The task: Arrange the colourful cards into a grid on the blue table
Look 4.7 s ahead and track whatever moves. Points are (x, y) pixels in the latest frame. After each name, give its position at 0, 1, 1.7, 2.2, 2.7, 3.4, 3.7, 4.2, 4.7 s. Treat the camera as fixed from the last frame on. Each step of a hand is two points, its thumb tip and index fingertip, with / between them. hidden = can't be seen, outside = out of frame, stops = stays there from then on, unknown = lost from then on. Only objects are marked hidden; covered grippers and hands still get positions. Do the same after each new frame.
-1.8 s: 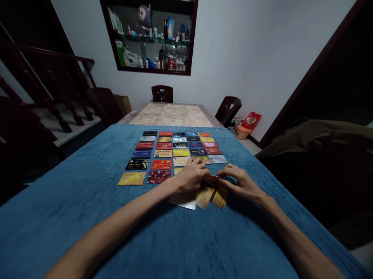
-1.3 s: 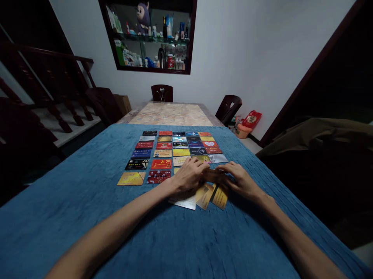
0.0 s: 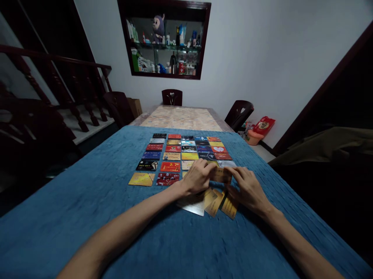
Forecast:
gold card: (220, 175) (216, 173) (196, 160) (182, 148) (175, 139) stops
left hand: (208, 175)/(215, 169) (206, 178)/(211, 166) (187, 164)/(191, 156) (175, 152)/(177, 145) (168, 144)/(170, 141) (166, 145)/(168, 145) stops
right hand: (228, 181)/(223, 167) (224, 180)/(220, 165) (205, 165)/(199, 155) (190, 151)/(186, 146) (182, 143)/(180, 141) (181, 145)/(179, 145) stops

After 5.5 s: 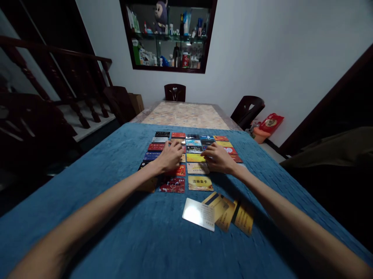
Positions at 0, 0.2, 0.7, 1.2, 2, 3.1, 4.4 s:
gold card: (244, 217) (244, 217) (244, 217) (244, 215) (246, 218) (248, 224) (247, 204)
left hand: (179, 159)/(183, 155) (186, 166)/(188, 163) (208, 198)/(211, 191) (247, 239)/(239, 221) (246, 240)/(240, 228) (248, 239)/(242, 229) (237, 214)/(243, 212)
right hand: (205, 157)/(200, 158) (215, 166)/(210, 167) (242, 195)/(237, 193) (249, 215)/(238, 198) (258, 226)/(239, 206) (260, 228)/(237, 207) (252, 200)/(246, 203)

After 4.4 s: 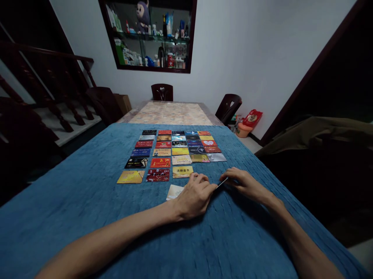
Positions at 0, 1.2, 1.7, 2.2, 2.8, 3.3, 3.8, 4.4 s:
gold card: (220, 184) (218, 181) (214, 178) (214, 181) (210, 178) (212, 178) (213, 178) (208, 171)
left hand: (210, 192)/(216, 190) (208, 187)/(212, 186) (211, 182)/(215, 180) (206, 179)/(209, 178) (202, 178)/(205, 177) (200, 180)/(207, 165) (204, 184)/(209, 170) (195, 177)/(203, 162)
right hand: (223, 180)/(220, 184) (225, 173)/(222, 175) (218, 176)/(215, 179) (218, 191)/(217, 184) (221, 180)/(221, 183) (223, 175)/(220, 177) (224, 173)/(219, 175) (216, 179)/(214, 163)

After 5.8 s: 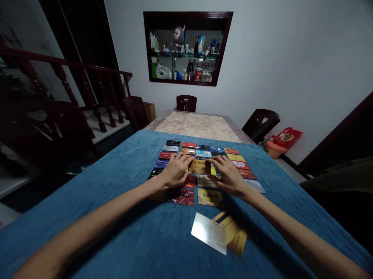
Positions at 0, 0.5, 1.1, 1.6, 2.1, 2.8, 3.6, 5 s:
gold card: (200, 167) (190, 152) stops
black card with silver back: (209, 233) (209, 233) (209, 233) (209, 233) (209, 233) (209, 233) (210, 231) (208, 205)
left hand: (189, 172)/(195, 160) (181, 155)/(185, 151) (181, 153)/(183, 152) (182, 153)/(183, 153) (182, 153)/(183, 154) (190, 164)/(192, 163) (201, 234)/(204, 225) (197, 209)/(203, 210)
right hand: (209, 174)/(203, 162) (198, 156)/(194, 153) (196, 154)/(194, 153) (195, 155)/(193, 154) (195, 154)/(194, 154) (208, 163)/(203, 162) (224, 223)/(217, 219) (225, 220)/(213, 213)

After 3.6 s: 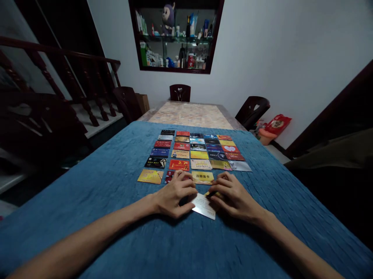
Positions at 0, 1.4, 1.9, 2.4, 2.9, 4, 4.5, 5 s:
black card with silver back: (203, 205) (201, 186) (202, 187) (202, 188) (200, 187) (181, 167) (160, 160) (155, 163)
left hand: (194, 207)/(197, 200) (190, 187)/(196, 188) (188, 187)/(198, 180) (189, 188)/(200, 183) (185, 183)/(197, 176) (171, 173)/(178, 156) (153, 165)/(160, 150) (148, 167)/(155, 157)
right hand: (213, 196)/(208, 193) (215, 194)/(204, 190) (215, 192)/(206, 186) (215, 192)/(206, 184) (210, 192)/(206, 182) (192, 171)/(190, 158) (170, 165)/(167, 153) (162, 168)/(164, 160)

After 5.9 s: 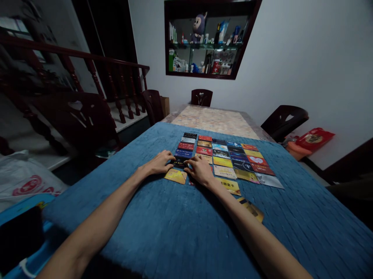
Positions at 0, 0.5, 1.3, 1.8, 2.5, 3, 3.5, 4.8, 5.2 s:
gold card with black stripe: (248, 207) (248, 207) (248, 207) (248, 207) (260, 220) (257, 218) (258, 216) (256, 203) (258, 202)
left hand: (173, 165)/(176, 162) (172, 165)/(177, 162) (175, 159)/(175, 162) (193, 173)/(192, 176) (241, 225)/(234, 210) (239, 225)/(233, 209) (229, 213)/(225, 211) (222, 191)/(226, 193) (220, 190)/(226, 192)
right hand: (184, 168)/(184, 164) (185, 168)/(184, 164) (211, 163)/(210, 166) (249, 198)/(244, 197) (250, 211)/(240, 205) (246, 216)/(236, 206) (249, 210)/(236, 202) (248, 198)/(243, 197) (250, 197)/(245, 194)

